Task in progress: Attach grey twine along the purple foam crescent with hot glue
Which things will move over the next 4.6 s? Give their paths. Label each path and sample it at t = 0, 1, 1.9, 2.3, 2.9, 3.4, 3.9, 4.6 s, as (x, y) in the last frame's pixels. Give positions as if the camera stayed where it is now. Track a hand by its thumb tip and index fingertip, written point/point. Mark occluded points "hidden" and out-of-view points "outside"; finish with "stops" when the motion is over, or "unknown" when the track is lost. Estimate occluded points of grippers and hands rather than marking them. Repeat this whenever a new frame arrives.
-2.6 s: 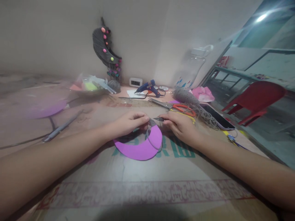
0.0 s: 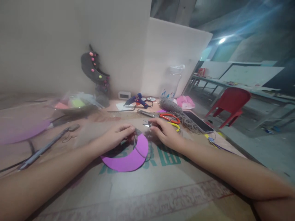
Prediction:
pink thread snips: (150, 124) (148, 126) (148, 130) stops
right hand: (151, 128)/(148, 122) (150, 129)/(146, 125) (149, 132)/(145, 129) (149, 132)/(144, 130) (149, 132)/(145, 130) (149, 132)/(145, 128) (149, 133)/(144, 130) (149, 132)/(145, 131)

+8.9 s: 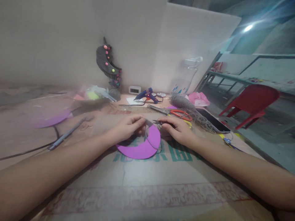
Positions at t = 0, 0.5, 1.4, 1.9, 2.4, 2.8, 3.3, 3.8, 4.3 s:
purple foam crescent: (147, 149) (147, 149) (147, 151) (148, 137) (148, 137) (151, 141) (148, 142) stops
pink thread snips: (161, 123) (160, 124) (160, 126) (169, 122) (177, 146) stops
grey twine strand: (149, 142) (149, 142) (149, 143) (151, 130) (151, 131) (154, 131) (158, 119) (162, 121) (160, 128)
left hand: (147, 120)/(144, 130) (147, 120)/(144, 130) (148, 121)/(144, 132) (140, 112)/(139, 121) (141, 112)/(139, 121) (144, 115)/(142, 123) (144, 117)/(140, 125) stops
right hand: (163, 124)/(157, 122) (162, 125)/(156, 123) (161, 126)/(157, 126) (168, 125)/(163, 123) (156, 137)/(155, 129) (156, 133)/(160, 138) (171, 108)/(175, 116) (193, 101)/(196, 104) (191, 101)/(190, 102)

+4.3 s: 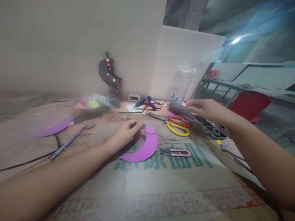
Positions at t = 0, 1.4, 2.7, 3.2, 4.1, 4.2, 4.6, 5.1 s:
blue hot glue gun: (145, 101) (170, 123) (169, 130) (169, 130) (169, 128) (169, 128) (169, 127) (172, 119)
grey twine strand: (159, 136) (155, 135) (152, 138) (152, 138) (154, 137) stops
right hand: (188, 109)/(187, 110) (163, 129)/(164, 131) (164, 134)/(164, 134) (163, 134)/(164, 133) (164, 133)/(166, 132) (164, 133)/(166, 131) (164, 132)/(166, 131) (167, 124)/(170, 132)

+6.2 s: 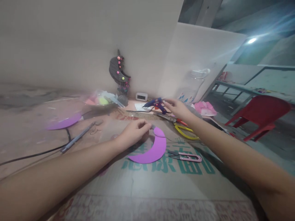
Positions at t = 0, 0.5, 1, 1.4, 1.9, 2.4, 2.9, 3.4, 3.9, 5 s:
purple foam crescent: (156, 152) (155, 151) (156, 160) (156, 160) (156, 163) (157, 167) (159, 167) (162, 154) (162, 153) (163, 157)
grey twine strand: (164, 138) (162, 135) (161, 133) (161, 135) (161, 138) (161, 138) (162, 137) (163, 129) (162, 129) (164, 130)
left hand: (153, 124)/(149, 131) (152, 125)/(148, 133) (155, 131)/(151, 139) (156, 131)/(153, 138) (156, 134)/(153, 140) (158, 135)/(153, 143) (158, 135)/(153, 142) (155, 127)/(151, 135) (156, 129)/(156, 123) (158, 131)/(154, 136)
right hand: (163, 103)/(162, 103) (166, 141)/(162, 139) (166, 129)/(164, 129) (163, 138)/(159, 131) (163, 135)/(165, 138) (163, 134)/(165, 138) (163, 134)/(159, 129) (168, 128)/(169, 134) (164, 134)/(169, 142) (168, 130)/(164, 124)

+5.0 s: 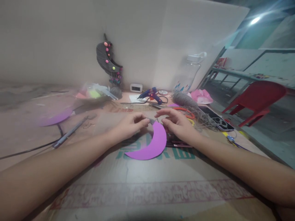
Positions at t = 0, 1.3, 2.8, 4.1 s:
purple foam crescent: (157, 145) (158, 144) (166, 109) (155, 104)
grey twine strand: (158, 120) (157, 119) (145, 114) (143, 146)
left hand: (152, 121)/(148, 126) (150, 119)/(147, 126) (143, 109)/(143, 120) (136, 105)/(135, 111)
right hand: (161, 120)/(158, 113) (161, 118)/(164, 126) (163, 111)/(165, 114) (184, 107)/(178, 115)

